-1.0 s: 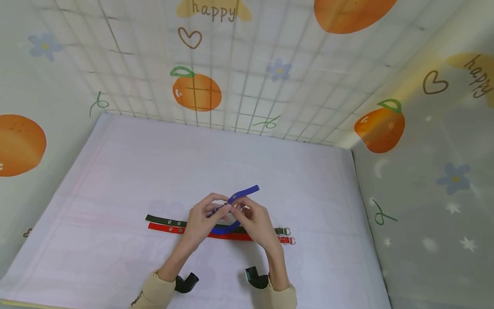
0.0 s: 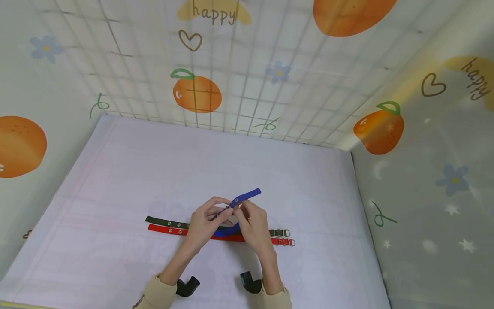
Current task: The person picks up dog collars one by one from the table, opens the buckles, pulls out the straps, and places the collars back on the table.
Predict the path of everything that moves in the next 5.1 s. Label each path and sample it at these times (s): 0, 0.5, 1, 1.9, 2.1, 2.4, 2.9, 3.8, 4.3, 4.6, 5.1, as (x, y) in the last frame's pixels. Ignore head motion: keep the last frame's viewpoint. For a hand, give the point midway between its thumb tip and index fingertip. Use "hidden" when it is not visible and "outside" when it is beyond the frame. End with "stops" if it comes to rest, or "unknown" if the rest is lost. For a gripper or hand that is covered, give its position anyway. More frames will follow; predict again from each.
left hand: (248, 205) (247, 203) (248, 205) (246, 212) (243, 213) (245, 213) (248, 212) (246, 205) (242, 206) (239, 210) (244, 206)

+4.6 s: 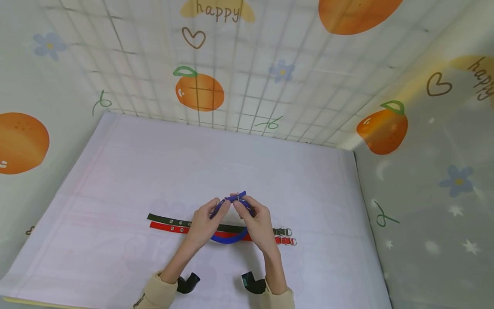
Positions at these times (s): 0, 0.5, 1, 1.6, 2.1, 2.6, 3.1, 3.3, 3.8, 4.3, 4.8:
blue dog collar: (231, 221) (231, 222) (230, 222) (230, 225) (230, 228) (231, 233) (231, 237) (233, 233) (227, 218) (225, 207) (222, 212)
left hand: (241, 209) (246, 204) (241, 205) (247, 204) (241, 207) (238, 212) (227, 198) (213, 190) (186, 186) (183, 190) (179, 197)
right hand: (250, 198) (249, 199) (251, 198) (250, 200) (252, 199) (258, 193) (278, 186) (286, 188) (303, 189) (307, 196) (300, 206)

